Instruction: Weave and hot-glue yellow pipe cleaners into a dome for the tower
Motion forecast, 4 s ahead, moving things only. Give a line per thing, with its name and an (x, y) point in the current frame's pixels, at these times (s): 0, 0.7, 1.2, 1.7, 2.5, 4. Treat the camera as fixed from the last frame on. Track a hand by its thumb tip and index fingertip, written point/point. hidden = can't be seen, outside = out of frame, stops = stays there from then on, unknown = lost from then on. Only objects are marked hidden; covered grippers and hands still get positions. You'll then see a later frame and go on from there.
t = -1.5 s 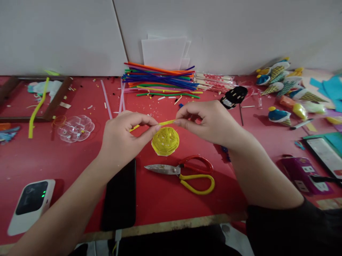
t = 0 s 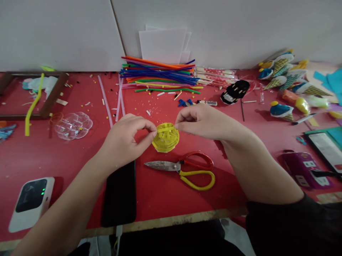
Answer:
left hand: (153, 132)/(153, 134) (154, 133)/(154, 135) (153, 133)/(154, 135) (154, 134)/(156, 136) (172, 145)/(168, 121) (167, 144)/(162, 140)

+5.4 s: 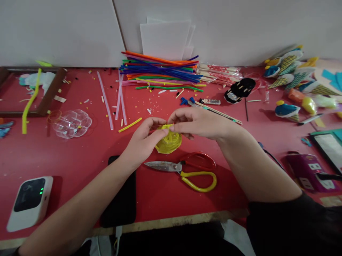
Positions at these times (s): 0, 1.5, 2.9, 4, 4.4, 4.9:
left hand: (168, 132)/(165, 126) (164, 134)/(162, 126) (138, 117)/(139, 111) (128, 107)/(126, 99) (142, 124)/(148, 121) (142, 118)/(145, 112)
right hand: (167, 130)/(169, 131) (172, 134)/(170, 130) (181, 108)/(178, 108) (202, 73)/(203, 80) (194, 129)/(194, 132) (175, 116)/(172, 110)

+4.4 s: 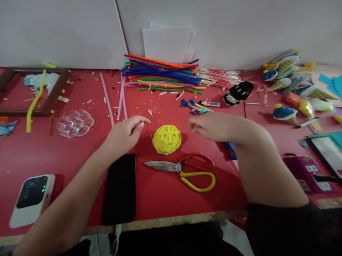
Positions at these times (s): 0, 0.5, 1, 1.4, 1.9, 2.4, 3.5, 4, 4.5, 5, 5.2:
yellow pipe-cleaner tower: (167, 139) (167, 139) (167, 139) (163, 131) (161, 135) (161, 137) (161, 136) (154, 138) (147, 124) (152, 124) (148, 125)
scissors with red and yellow handles: (180, 168) (180, 168) (180, 168) (188, 175) (205, 164) (200, 165) (196, 161) (204, 154) (203, 153) (199, 154) (198, 156)
left hand: (143, 124)/(149, 122) (143, 119)/(146, 113) (167, 154)/(167, 120) (167, 146)/(163, 117) (166, 153)/(167, 130) (166, 153)/(168, 134) (166, 149)/(166, 130) (146, 132)/(159, 125) (128, 117)/(152, 120) (142, 127)/(153, 122) (136, 120)/(153, 121)
right hand: (194, 130)/(194, 132) (175, 117)/(172, 111) unknown

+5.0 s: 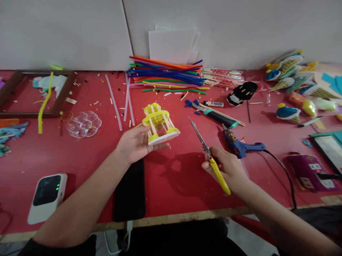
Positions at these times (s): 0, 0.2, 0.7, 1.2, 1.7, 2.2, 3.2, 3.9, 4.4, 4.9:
yellow pipe-cleaner tower: (160, 124) (157, 125) (167, 142) (173, 149) (174, 152) (175, 153) (174, 150) (175, 149) (175, 149) (170, 145)
scissors with red and yellow handles: (208, 152) (207, 154) (220, 165) (218, 167) (220, 172) (220, 172) (221, 169) (220, 169) (219, 169) (221, 144)
left hand: (150, 127)/(160, 122) (146, 120)/(160, 121) (174, 152)/(170, 130) (172, 154)/(181, 142) (172, 156)/(181, 151) (172, 161)/(183, 153) (175, 166)/(184, 145) (176, 166)/(185, 139) (175, 163)/(185, 139) unknown
right hand: (197, 161)/(212, 165) (197, 163)/(213, 166) (210, 173)/(225, 171) (213, 176)/(223, 170) (211, 178)/(226, 174) (212, 179)/(227, 175) (215, 176)/(228, 173) (216, 179)/(230, 172) (214, 175)/(227, 172) (215, 153)/(232, 161)

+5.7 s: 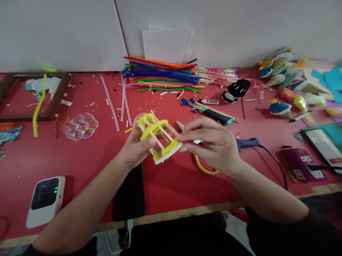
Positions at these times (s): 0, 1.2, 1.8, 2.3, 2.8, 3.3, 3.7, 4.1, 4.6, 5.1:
yellow pipe-cleaner tower: (158, 137) (159, 139) (161, 141) (186, 183) (164, 149) (139, 130) (137, 131) (138, 131) stops
left hand: (157, 140)/(154, 118) (147, 134)/(168, 131) (166, 163)/(149, 126) (179, 194)/(197, 178) (165, 158)/(167, 141) (150, 148)/(120, 124) (148, 147)/(119, 125) (149, 146)/(121, 125) (151, 147)/(124, 125) (152, 147)/(125, 126)
right hand: (177, 149)/(174, 140) (180, 149)/(181, 151) (188, 133)/(190, 137) (192, 154)/(183, 147) (204, 113)/(197, 113) (184, 102)/(179, 105) unknown

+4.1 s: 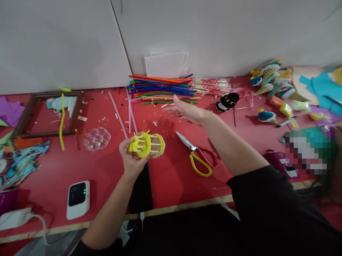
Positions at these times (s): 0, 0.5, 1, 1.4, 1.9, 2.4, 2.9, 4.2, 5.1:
yellow pipe-cleaner tower: (147, 145) (148, 146) (148, 146) (159, 151) (165, 155) stops
left hand: (156, 157)/(134, 142) (157, 157)/(137, 142) (158, 157)/(137, 142) (164, 161)/(157, 151) (170, 164)/(164, 147) (172, 168)/(165, 146) (170, 166)/(167, 147) (167, 171)/(169, 157) (167, 169)/(168, 152)
right hand: (171, 97)/(161, 113) (185, 86)/(171, 107) (183, 117)/(182, 118) (167, 120)/(165, 121) (169, 149)/(167, 144) (169, 162)/(165, 149) (169, 162)/(165, 149) (168, 163)/(167, 148) (168, 163)/(168, 148)

